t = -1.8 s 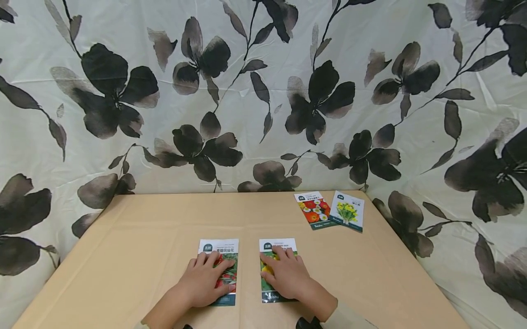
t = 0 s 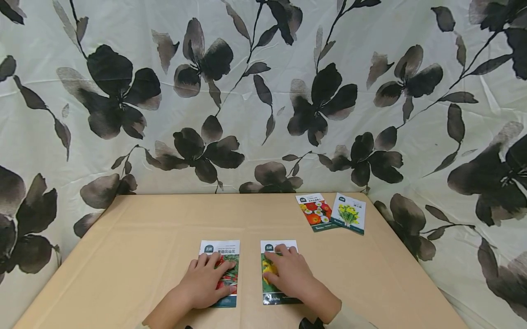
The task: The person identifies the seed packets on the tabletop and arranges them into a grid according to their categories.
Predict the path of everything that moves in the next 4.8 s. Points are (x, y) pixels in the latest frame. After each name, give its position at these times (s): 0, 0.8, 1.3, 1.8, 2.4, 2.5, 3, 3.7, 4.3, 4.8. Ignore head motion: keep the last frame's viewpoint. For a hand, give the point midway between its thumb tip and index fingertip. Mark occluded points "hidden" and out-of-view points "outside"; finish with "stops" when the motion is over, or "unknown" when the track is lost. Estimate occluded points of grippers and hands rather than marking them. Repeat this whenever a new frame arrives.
right hand: (260, 268) (265, 263) (271, 254) (280, 239) (290, 222) (293, 219) (305, 212) stops

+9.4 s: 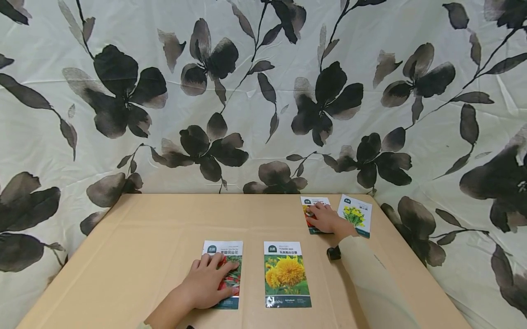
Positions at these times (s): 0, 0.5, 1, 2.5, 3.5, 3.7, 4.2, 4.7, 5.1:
seed packet with red, orange and white flowers: (318, 215) (318, 215) (317, 215) (312, 217) (305, 217) (304, 217) (301, 217) stops
right hand: (305, 216) (305, 216) (303, 216) (297, 218) (290, 218) (289, 218) (285, 218) stops

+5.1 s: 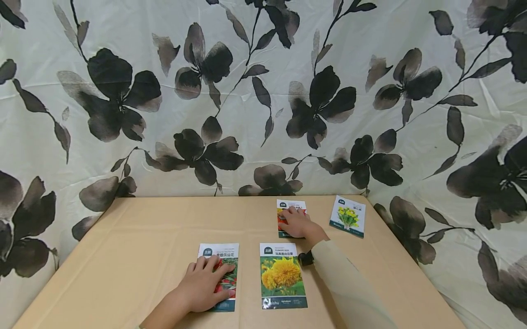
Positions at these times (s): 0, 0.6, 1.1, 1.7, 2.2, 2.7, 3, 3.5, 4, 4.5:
seed packet with red, orange and white flowers: (292, 218) (290, 219) (287, 219) (284, 219) (280, 219) (277, 219) (277, 219) (275, 219) (271, 219) (267, 219)
right hand: (277, 221) (273, 221) (270, 221) (268, 222) (263, 222) (260, 222) (261, 222) (259, 221) (254, 221) (250, 221)

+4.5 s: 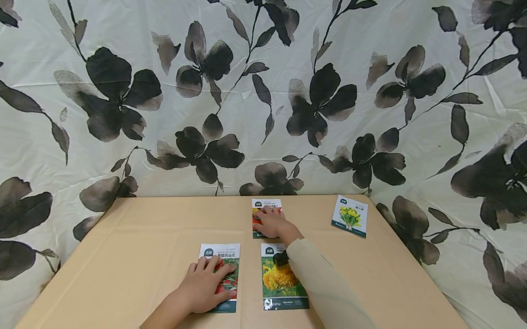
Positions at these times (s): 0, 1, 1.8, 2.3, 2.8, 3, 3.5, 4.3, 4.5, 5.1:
seed packet with red, orange and white flowers: (268, 218) (261, 218) (254, 217) (250, 218) (247, 218) (246, 218) (244, 217) (239, 217) (238, 216) (234, 216)
right hand: (250, 221) (243, 221) (237, 221) (233, 221) (229, 221) (228, 221) (225, 221) (221, 220) (219, 220) (216, 220)

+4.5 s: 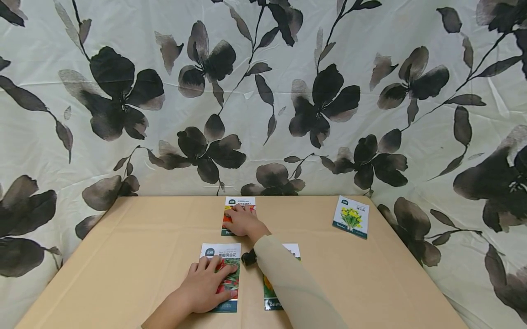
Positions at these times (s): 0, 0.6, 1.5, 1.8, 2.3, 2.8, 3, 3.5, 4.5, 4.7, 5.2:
seed packet with red, orange and white flowers: (240, 216) (236, 216) (232, 214) (232, 214) (232, 214) (232, 215) (232, 214) (230, 215) (228, 217) stops
right hand: (221, 219) (217, 219) (214, 218) (213, 217) (213, 217) (214, 218) (214, 218) (211, 220) (209, 221) stops

